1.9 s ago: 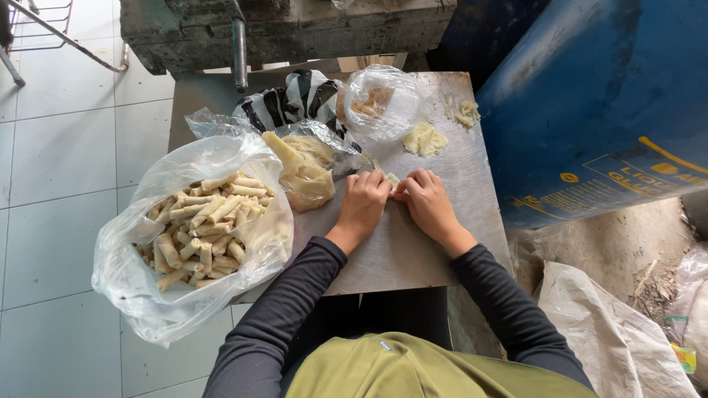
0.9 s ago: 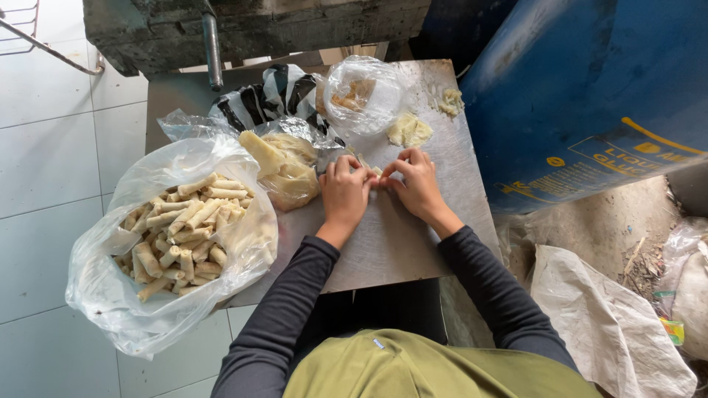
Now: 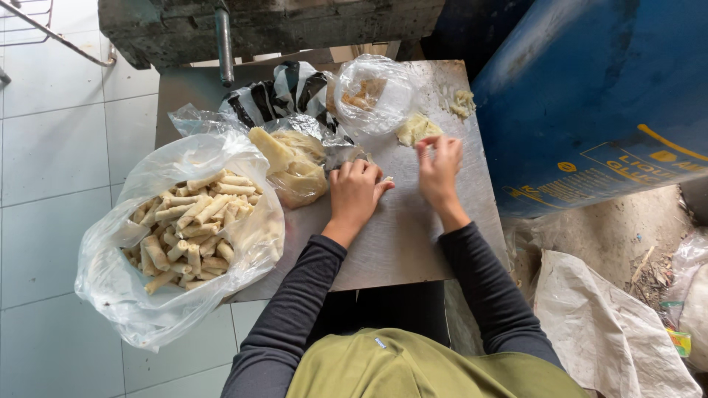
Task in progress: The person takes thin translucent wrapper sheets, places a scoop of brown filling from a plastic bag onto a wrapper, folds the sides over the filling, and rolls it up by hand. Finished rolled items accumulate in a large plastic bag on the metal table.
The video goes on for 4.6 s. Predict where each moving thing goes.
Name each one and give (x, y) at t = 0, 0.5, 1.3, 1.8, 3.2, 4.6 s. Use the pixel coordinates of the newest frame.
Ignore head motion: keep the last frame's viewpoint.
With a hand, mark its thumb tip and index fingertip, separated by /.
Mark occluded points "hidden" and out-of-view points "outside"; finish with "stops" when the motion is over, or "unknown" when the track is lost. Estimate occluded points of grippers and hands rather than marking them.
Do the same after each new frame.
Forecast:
thin pale wrapper: (417, 129) (417, 129) (417, 129) (417, 133) (424, 134) (397, 197)
left hand: (392, 185)/(378, 178) (374, 189)/(368, 182) (305, 211)/(295, 188) (396, 148)/(396, 145) (411, 141)/(411, 133) (343, 153)/(341, 148)
right hand: (418, 142)/(424, 142) (445, 126)/(439, 115) (429, 138)/(438, 102) (433, 140)/(440, 131) (439, 132)/(446, 132) (416, 192)/(422, 193)

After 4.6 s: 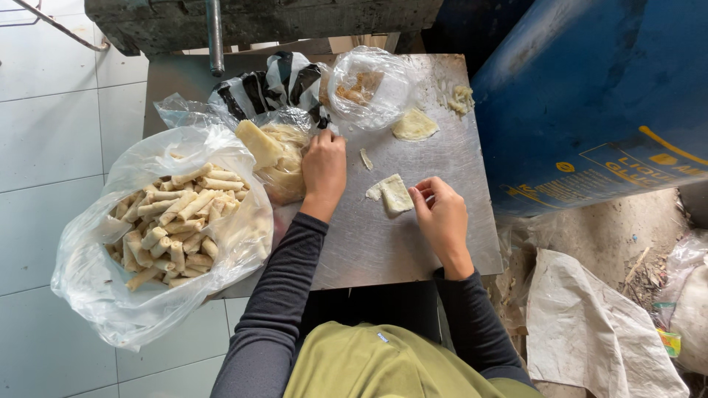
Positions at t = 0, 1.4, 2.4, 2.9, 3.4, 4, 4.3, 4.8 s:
small clear plastic spoon: hidden hidden hidden (384, 90) (376, 88) (377, 98) (398, 116) (410, 199)
left hand: (339, 147)/(337, 142) (378, 195)/(371, 189) (382, 195)/(377, 186) (385, 201)/(374, 191) (385, 205)/(377, 194) (382, 204)/(374, 188) (377, 204)/(370, 189) (364, 199)/(367, 190)
right hand: (411, 189)/(417, 191) (404, 193)/(408, 188) (395, 110)/(400, 99) (393, 92)/(392, 88) (395, 99)/(387, 92) (390, 101)/(385, 101) (428, 125)/(420, 126) (441, 209)/(431, 197)

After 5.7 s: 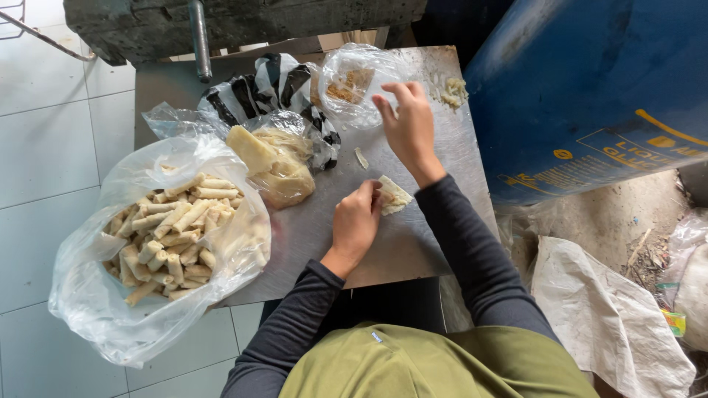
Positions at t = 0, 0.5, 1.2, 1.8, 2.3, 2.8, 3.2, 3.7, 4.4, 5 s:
thin pale wrapper: (393, 196) (391, 197) (383, 191) (384, 189) (383, 191) (383, 186) (384, 182) (385, 178) (370, 167) hidden
left hand: (381, 195)/(378, 183) (385, 200)/(381, 198) (375, 213)/(377, 210) (378, 200)/(375, 199) (377, 195)/(377, 192) (383, 193)/(375, 190) (382, 187)/(377, 186) (382, 181)/(377, 181) (369, 169)/(361, 166) (305, 205)/(300, 187)
right hand: (375, 97)/(384, 91) (409, 205)/(414, 201) (391, 214)/(384, 200) (390, 205)/(390, 202) (392, 192)/(394, 190) (385, 192)/(397, 186) (392, 186)/(396, 183) (390, 180)/(393, 177) (399, 128)/(402, 126) (430, 108)/(429, 107)

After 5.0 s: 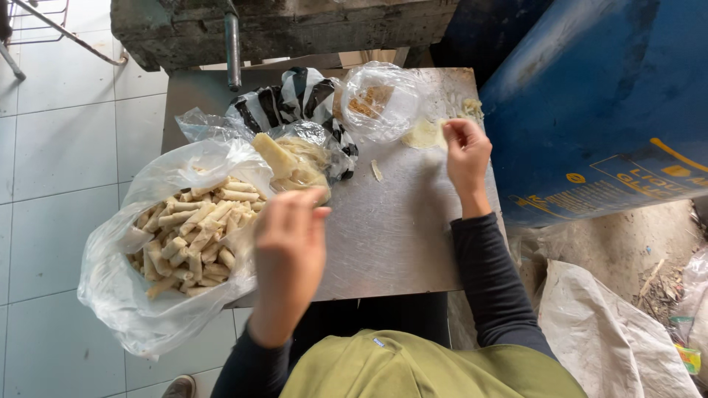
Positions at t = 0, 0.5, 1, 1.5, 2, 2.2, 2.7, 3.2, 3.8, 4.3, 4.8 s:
thin pale wrapper: (429, 134) (395, 183) (395, 183) (395, 183) (398, 180) (400, 179) (377, 205) stops
small clear plastic spoon: hidden hidden hidden (391, 110) (409, 117) (427, 142) (402, 206) (400, 210) (407, 113) hidden hidden
clear plastic bag of brown filling: (379, 101) (376, 96) (389, 84) (391, 104) stops
left hand: (321, 212)/(318, 195) (348, 107)/(318, 74) (365, 92)/(360, 52) (377, 176)/(364, 166) (387, 191)/(371, 184) (384, 185)/(377, 183) (358, 207)/(358, 203) (364, 203)/(362, 199) (370, 210)/(368, 202) (377, 221)/(374, 215) (371, 226)/(376, 211)
right hand: (445, 126)/(445, 125) (383, 109)/(392, 105) (394, 112)/(391, 107) (404, 111)/(401, 107) (437, 127)/(431, 123) (460, 155)/(455, 150) (430, 209)/(424, 205) (440, 217)/(424, 210) (427, 132)/(430, 123) (401, 209)/(406, 206) (396, 209)/(400, 205)

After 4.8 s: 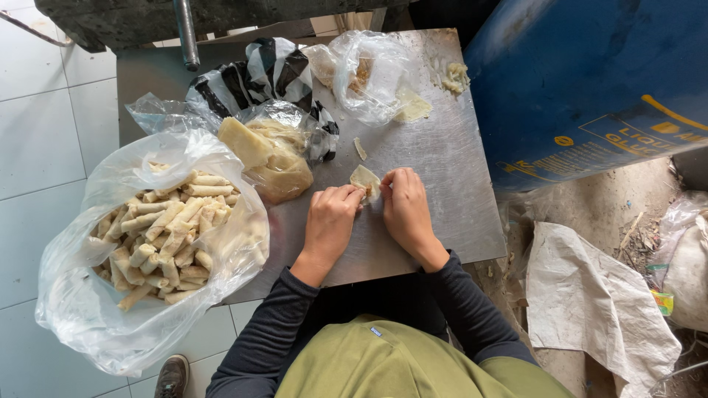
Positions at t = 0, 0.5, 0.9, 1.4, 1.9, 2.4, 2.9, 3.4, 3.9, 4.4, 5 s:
thin pale wrapper: (366, 182) (362, 178) (364, 182) (364, 172) (363, 170) (363, 167) (363, 148) hidden hidden hidden hidden
thin pale wrapper: (413, 105) (413, 105) (413, 105) (413, 105) (413, 105) (413, 105) (413, 105) (411, 102) (372, 167) (382, 175) (382, 175)
clear plastic bag of brown filling: (368, 75) (368, 75) (368, 75) (368, 75) (368, 75) (368, 75) (368, 75) (368, 75) (368, 75) (372, 66) (353, 79)
large plastic bag of finished rolls: (156, 243) (156, 243) (156, 243) (156, 243) (156, 243) (156, 243) (156, 243) (156, 243) (162, 226) (159, 243) (159, 243)
left hand: (359, 206)/(363, 190) (358, 192)/(358, 191) (356, 178)/(354, 172) (364, 177)/(356, 177) (361, 175)/(355, 175) (361, 165)/(353, 166) (362, 149)/(351, 145) (274, 205)/(272, 196) (152, 246)/(141, 250) (365, 164)/(352, 137) (316, 103)/(297, 71)
right hand: (383, 186)/(387, 181) (370, 205)/(367, 191) (369, 175)/(372, 170) (368, 177)/(377, 173) (370, 171)/(374, 167) (369, 163)/(372, 159) (399, 116)/(404, 118) (416, 89)/(415, 91) (383, 175)/(384, 174) (382, 90)/(386, 76) (378, 74)/(377, 71)

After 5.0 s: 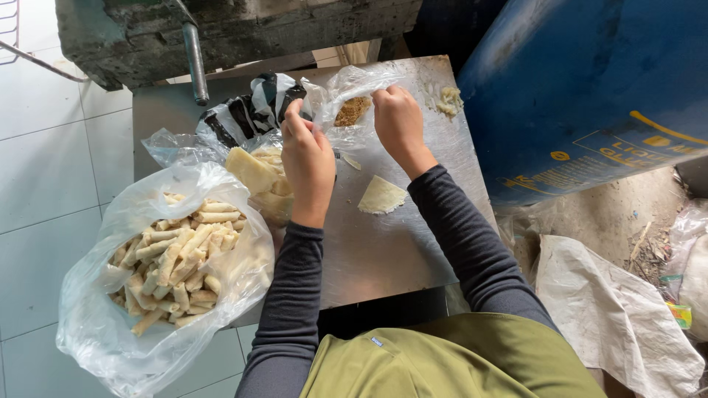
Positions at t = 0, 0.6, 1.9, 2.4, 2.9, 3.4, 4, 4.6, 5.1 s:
thin pale wrapper: (382, 196) (382, 196) (382, 195) (385, 194) (383, 193) (378, 190) (376, 185) (374, 190) (373, 180)
small clear plastic spoon: hidden (377, 106) (409, 197) hidden hidden hidden hidden hidden hidden
left hand: (318, 128)/(299, 100) (369, 207)/(350, 200) (362, 188)/(361, 187) (370, 197)/(364, 186) (378, 203)/(375, 199) (372, 207)/(376, 195) (369, 199)/(371, 200) (366, 185)/(366, 182) (371, 184)/(366, 181)
right hand: (376, 99)/(375, 96) (387, 101)/(382, 100) (443, 208)/(430, 198) (383, 123)/(390, 114) (401, 192)/(404, 191) (388, 195)/(394, 188) (381, 203)/(378, 194) (378, 182)/(381, 178) (377, 182)/(384, 177)

